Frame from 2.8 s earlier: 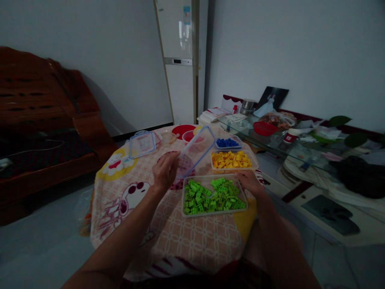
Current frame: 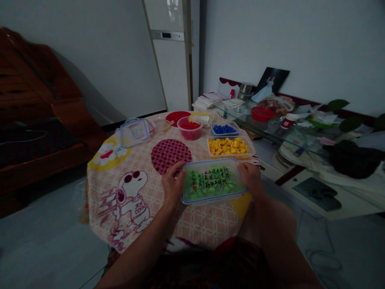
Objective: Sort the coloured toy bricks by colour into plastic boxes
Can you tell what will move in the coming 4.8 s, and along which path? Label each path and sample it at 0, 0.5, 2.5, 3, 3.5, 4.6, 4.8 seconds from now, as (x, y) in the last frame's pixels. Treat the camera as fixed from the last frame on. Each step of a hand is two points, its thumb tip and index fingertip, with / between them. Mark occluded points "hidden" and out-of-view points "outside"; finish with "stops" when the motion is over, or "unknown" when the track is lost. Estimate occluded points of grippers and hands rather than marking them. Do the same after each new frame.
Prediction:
left hand: (184, 170)/(184, 164) (186, 170)/(186, 164) (195, 170)/(195, 162) (199, 168)/(197, 163) (197, 168)/(197, 162) (209, 166)/(210, 163) (212, 166)/(210, 163)
right hand: (238, 163)/(242, 173) (236, 165)/(235, 169) (229, 167)/(227, 159) (229, 166)/(226, 157) (218, 202)/(218, 176) (218, 198)/(218, 177) (217, 199)/(219, 177)

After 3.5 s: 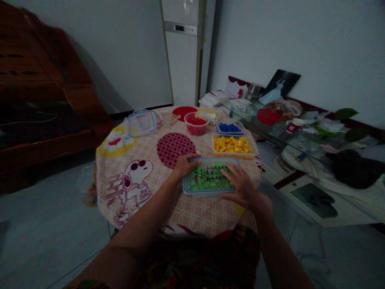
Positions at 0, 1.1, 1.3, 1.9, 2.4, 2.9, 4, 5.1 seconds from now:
large clear box of green bricks: (212, 178) (213, 179) (213, 179) (214, 177) (213, 178) (214, 178) (214, 178) (216, 191)
large blue-rimmed lid with calligraphy: (212, 175) (213, 176) (213, 176) (214, 174) (213, 174) (214, 174) (214, 175) (216, 189)
left hand: (201, 163)/(200, 157) (212, 162)/(213, 159) (215, 162)/(213, 159) (192, 150)/(195, 149) (184, 148)/(195, 156) (175, 149)/(192, 157) unknown
right hand: (218, 196)/(220, 172) (218, 193)/(220, 173) (217, 193)/(221, 173) (238, 173)/(236, 162) (244, 155)/(236, 158) (244, 154)/(233, 158) (241, 153)/(233, 157) (245, 157)/(244, 160)

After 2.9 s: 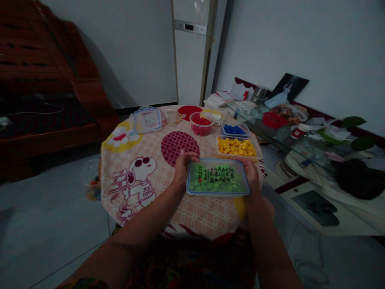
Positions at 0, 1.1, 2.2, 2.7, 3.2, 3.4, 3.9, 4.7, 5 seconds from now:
large clear box of green bricks: (218, 179) (217, 179) (218, 193) stops
large blue-rimmed lid with calligraphy: (218, 176) (217, 176) (219, 190) stops
clear box of yellow bricks: (237, 149) (237, 149) (237, 149) (237, 149) (234, 150) (233, 151) (225, 153) stops
medium blue-rimmed lid with calligraphy: (147, 120) (147, 120) (145, 121) (142, 124) (138, 125) (148, 127) (168, 127) (161, 132) (163, 129)
right hand: (249, 157)/(237, 160) (245, 156)/(237, 159) (249, 160)/(247, 163) (271, 158)/(269, 158) unknown

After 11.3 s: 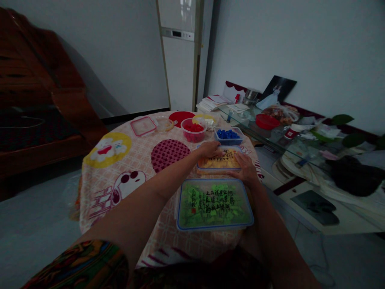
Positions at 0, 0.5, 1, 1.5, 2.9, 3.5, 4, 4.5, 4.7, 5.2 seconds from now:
left hand: (224, 153)/(220, 146) (224, 154)/(220, 146) (223, 153)/(220, 147) (222, 152)/(221, 145) (197, 157)/(196, 160) (200, 158)/(196, 160) (201, 157)/(197, 159) (196, 155)/(193, 156) (199, 156)/(195, 156) (200, 156)/(196, 159)
right hand: (226, 173)/(233, 155) (226, 171)/(232, 155) (225, 171)/(228, 157) (227, 169)/(228, 158) (241, 162)/(239, 158) (241, 161)/(239, 157) (241, 161)/(240, 157) (241, 162)/(240, 156) (241, 162)/(241, 156) (244, 161)/(243, 158)

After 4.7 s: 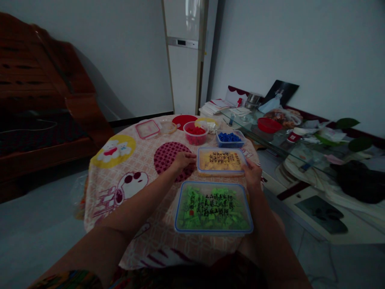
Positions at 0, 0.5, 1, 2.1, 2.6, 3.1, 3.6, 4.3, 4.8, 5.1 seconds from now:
clear box of yellow bricks: (221, 163) (222, 164) (226, 170) stops
medium blue-rimmed lid with calligraphy: (221, 160) (222, 161) (226, 167) stops
small clear box of blue bricks: (230, 139) (230, 139) (230, 139) (230, 139) (227, 140) (221, 144) (224, 161) stops
small pink-rimmed lid: (148, 128) (148, 128) (148, 128) (148, 128) (148, 128) (148, 128) (148, 128) (146, 128) (144, 118) (159, 116)
left hand: (201, 158)/(196, 158) (201, 158)/(197, 161) (202, 159)/(197, 164) (220, 147)/(221, 143) (219, 143)/(219, 143) (208, 148)/(209, 148) (202, 162)/(203, 158) (154, 142)/(156, 139) (143, 117)/(146, 109) (148, 103)/(147, 97)
right hand: (242, 164)/(242, 159) (245, 164)/(244, 161) (253, 164)/(250, 168) (251, 163)/(248, 166) stops

